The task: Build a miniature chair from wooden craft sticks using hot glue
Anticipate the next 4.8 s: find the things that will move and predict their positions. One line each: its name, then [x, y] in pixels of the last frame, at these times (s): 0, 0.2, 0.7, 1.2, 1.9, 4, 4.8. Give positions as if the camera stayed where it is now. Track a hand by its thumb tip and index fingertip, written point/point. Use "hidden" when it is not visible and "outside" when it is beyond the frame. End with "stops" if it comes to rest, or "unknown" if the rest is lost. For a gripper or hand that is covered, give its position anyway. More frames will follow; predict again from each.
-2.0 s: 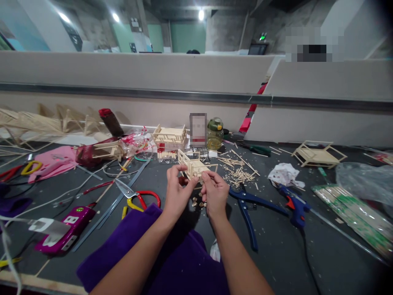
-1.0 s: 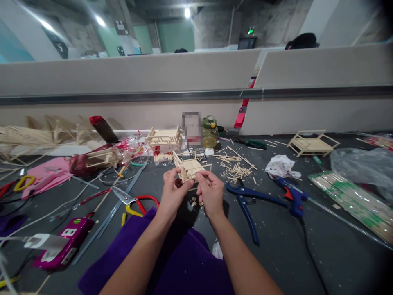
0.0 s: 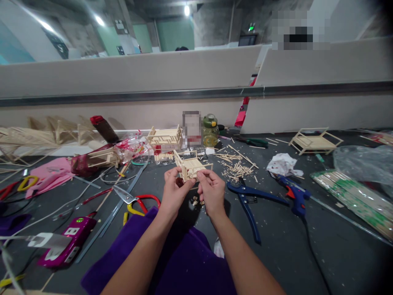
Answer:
short wooden stick: [196, 175] [196, 175] [196, 176] [196, 176] [216, 169] [195, 176] [207, 174]
right hand: [199, 172]/[197, 175] [199, 172]/[197, 175] [199, 172]/[197, 175] [199, 172]/[197, 175] [220, 168]/[219, 172] [197, 175]/[195, 177] [209, 173]/[207, 175]

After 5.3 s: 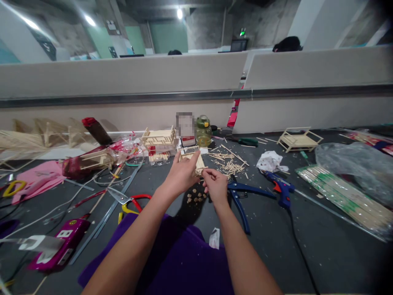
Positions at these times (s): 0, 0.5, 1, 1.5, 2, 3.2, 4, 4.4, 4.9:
short wooden stick: [202, 171] [224, 164] [220, 165] [218, 165] [216, 165] [211, 167] [196, 170] stops
left hand: [196, 176]/[202, 153] [197, 172]/[207, 153] [201, 171]/[210, 153] [200, 171]/[209, 154] [201, 171]/[208, 155] [192, 172]/[202, 157] [193, 173]/[202, 155] [190, 174]/[199, 154] [191, 174]/[198, 153]
right hand: [203, 171]/[201, 172] [227, 162]/[223, 165] [222, 163]/[218, 165] [220, 164]/[217, 166] [219, 165]/[215, 166] [214, 166]/[211, 168] [197, 173]/[193, 174] stops

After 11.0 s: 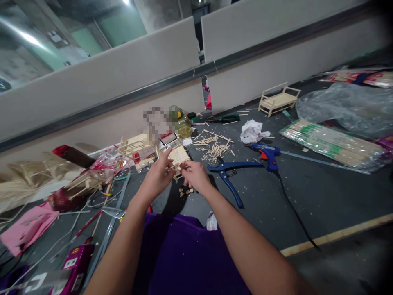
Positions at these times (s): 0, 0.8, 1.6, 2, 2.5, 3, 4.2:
blue hot glue gun: [269, 154] [269, 154] [266, 153] [266, 154] [274, 152] [280, 139] [200, 168]
crumpled white tissue: [253, 132] [253, 132] [253, 132] [253, 132] [249, 144] [249, 150] [249, 150]
right hand: [182, 172]/[178, 170] [245, 184]/[247, 190] [267, 161]/[271, 162] [265, 161]/[271, 163] [277, 161]/[278, 159] [280, 144]/[280, 150] [194, 177]/[199, 179]

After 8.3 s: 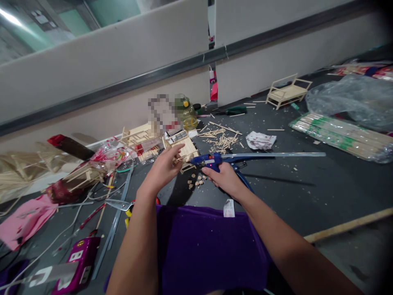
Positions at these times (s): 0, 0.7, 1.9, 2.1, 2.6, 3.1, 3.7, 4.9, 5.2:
right hand: [204, 169]/[209, 176] [204, 169]/[208, 176] [199, 173]/[202, 179] [199, 173]/[202, 179] [198, 173]/[202, 179] [198, 173]/[200, 177] [198, 173]/[200, 175] [203, 168]/[205, 175] [203, 166]/[205, 175]

